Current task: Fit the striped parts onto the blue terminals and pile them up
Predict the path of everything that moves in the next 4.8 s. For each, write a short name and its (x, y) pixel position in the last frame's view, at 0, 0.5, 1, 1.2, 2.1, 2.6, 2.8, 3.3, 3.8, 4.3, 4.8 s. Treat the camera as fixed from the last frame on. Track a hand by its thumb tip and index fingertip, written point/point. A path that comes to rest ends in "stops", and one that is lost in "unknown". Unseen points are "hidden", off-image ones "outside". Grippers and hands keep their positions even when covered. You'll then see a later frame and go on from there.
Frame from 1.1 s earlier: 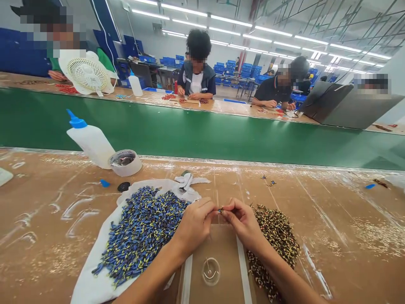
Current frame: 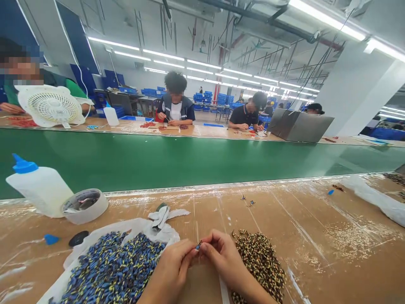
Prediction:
blue terminal with striped part: (198, 247) (196, 248) (191, 250) (192, 254) (195, 251) (195, 246) (195, 242) (196, 243) (195, 244) (196, 244) (195, 250)
left hand: (196, 248)/(193, 266) (193, 254)/(195, 271) (193, 250)/(193, 269) (192, 255)/(192, 273) (194, 255)/(194, 270) (195, 251)/(196, 270) (196, 247)/(195, 264) (195, 246)/(193, 265) (195, 248)/(193, 268) (194, 249)/(195, 266) (194, 254)/(196, 272)
right hand: (200, 245)/(201, 249) (196, 249)/(200, 257) (195, 246)/(198, 251) (196, 249)/(200, 256) (198, 246)/(200, 256) (197, 245)/(199, 257) (198, 239)/(199, 250) (198, 239)/(200, 249) (198, 240)/(199, 250) (200, 240)/(200, 250) (199, 247)/(201, 262)

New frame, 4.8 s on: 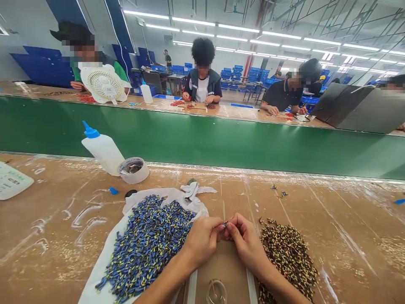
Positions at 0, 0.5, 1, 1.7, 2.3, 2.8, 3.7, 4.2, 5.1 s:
blue terminal with striped part: (225, 224) (226, 220) (280, 188) (282, 191) (285, 193) (285, 197) stops
wooden toothpick: (214, 290) (214, 290) (214, 290) (214, 290) (214, 290) (214, 290) (216, 291) (217, 292) (230, 274)
left hand: (220, 226)/(222, 241) (223, 222)/(220, 237) (181, 216)/(182, 216) (171, 218)/(174, 223) (187, 206)/(183, 212) (229, 239)/(230, 226) (227, 223)/(225, 224) (231, 232)/(230, 230) (234, 237)/(235, 234)
right hand: (227, 222)/(228, 234) (228, 218)/(227, 228) (278, 189)/(277, 196) (284, 187)/(282, 190) (288, 190)/(285, 193) (301, 190)/(299, 191) (207, 294)/(207, 276) (217, 281)/(217, 283) (234, 259)/(234, 263)

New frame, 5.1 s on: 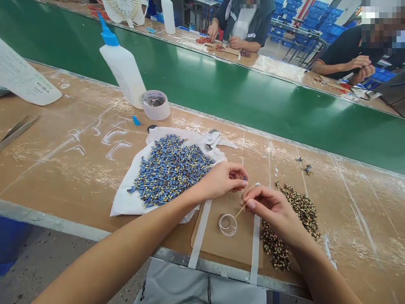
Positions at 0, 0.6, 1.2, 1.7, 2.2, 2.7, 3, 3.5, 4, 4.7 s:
small blue terminal: hidden (248, 185) (247, 187) (245, 188) (243, 188) (243, 186) (242, 187) (243, 177) (244, 174) (272, 138)
brown and yellow striped part: hidden hidden hidden hidden hidden hidden hidden hidden (279, 180) (284, 158)
wooden toothpick: (240, 210) (260, 180) (254, 183) (255, 183) (254, 185) (257, 183) (271, 188) (235, 218) stops
left hand: (247, 185)/(249, 184) (249, 191)/(250, 191) (248, 192)/(248, 192) (245, 192)/(245, 193) (241, 194)/(243, 193) (241, 191)/(242, 192) (243, 185)/(244, 187) (246, 179)/(246, 178) (248, 174)/(245, 172) (283, 138)/(270, 137)
right hand: (247, 201)/(246, 204) (269, 179)/(269, 177) (263, 183)/(262, 181) (259, 184)/(256, 186) (257, 185)/(253, 189) (259, 182)/(254, 186) (275, 181)/(269, 184) (236, 216)/(232, 219) (282, 179)/(279, 182) (288, 160)/(285, 162)

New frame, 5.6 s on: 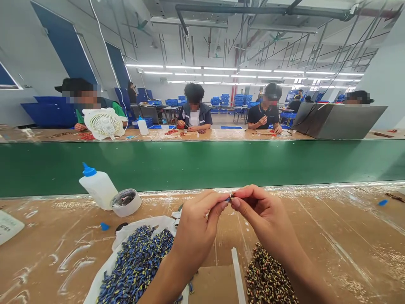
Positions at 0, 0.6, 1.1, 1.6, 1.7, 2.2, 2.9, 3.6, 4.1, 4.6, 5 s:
small blue terminal: (228, 199) (225, 203) (223, 206) (222, 206) (222, 201) (223, 200) (221, 206) (224, 202) (225, 203) (227, 204) (227, 199)
brown and yellow striped part: (233, 196) (230, 202) (227, 204) (224, 204) (225, 199) (226, 197) (224, 204) (228, 199) (228, 200) (230, 203) (230, 196)
left hand: (226, 202)/(234, 201) (222, 202)/(228, 207) (221, 202)/(228, 210) (220, 202)/(224, 213) (220, 200)/(223, 211) (223, 203)/(227, 207) (221, 206)/(226, 220) (224, 204)/(230, 213) (224, 203)/(229, 215) (223, 204)/(229, 216) (226, 203)/(233, 215)
right hand: (234, 200)/(232, 201) (233, 205)/(234, 208) (231, 206)/(235, 213) (230, 205)/(231, 212) (229, 204)/(231, 209) (230, 202)/(229, 204) (230, 207)/(230, 215) (233, 202)/(232, 207) (233, 202)/(234, 211) (233, 204)/(235, 213) (236, 197)/(236, 206)

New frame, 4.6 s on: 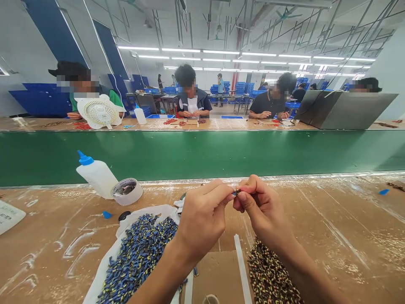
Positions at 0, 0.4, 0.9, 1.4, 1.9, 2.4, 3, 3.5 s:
small blue terminal: (235, 193) (234, 188) (232, 192) (236, 214) (273, 199) (277, 200) (274, 202) (271, 203)
brown and yellow striped part: (238, 192) (238, 185) (235, 191) (238, 210) (274, 197) (277, 199) (275, 200) (272, 202)
small blue terminal: hidden hidden hidden hidden hidden (183, 215) (197, 225) (209, 226)
left hand: (228, 193)/(234, 206) (231, 193)/(238, 204) (226, 195)/(233, 209) (231, 210)/(235, 228) (162, 268)/(170, 259) (179, 222)/(182, 223) (199, 226)/(202, 224) (211, 228)/(215, 228)
right hand: (239, 193)/(241, 202) (242, 186)/(242, 195) (238, 192)/(239, 201) (236, 208)/(232, 215) (272, 193)/(272, 192) (279, 196)/(277, 194) (266, 205)/(265, 200) (239, 242)/(237, 246)

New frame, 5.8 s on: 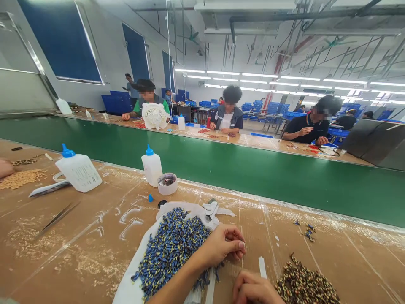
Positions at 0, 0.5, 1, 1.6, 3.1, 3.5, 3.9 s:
wooden toothpick: hidden (269, 253) (257, 283) outside (262, 249) (259, 250) (257, 251)
small blue terminal: (244, 246) (251, 248) (248, 243) (249, 242) (255, 255) stops
left hand: (249, 244)/(244, 244) (257, 256)/(256, 255) (244, 244)/(251, 247) (247, 243)/(256, 247) (259, 261)/(258, 259) (257, 261)/(257, 260) (255, 262)/(257, 262)
right hand: outside (273, 249)/(272, 255) (261, 273)/(260, 278) outside (269, 247)/(266, 248) (265, 249)/(263, 250) (263, 251)/(262, 255)

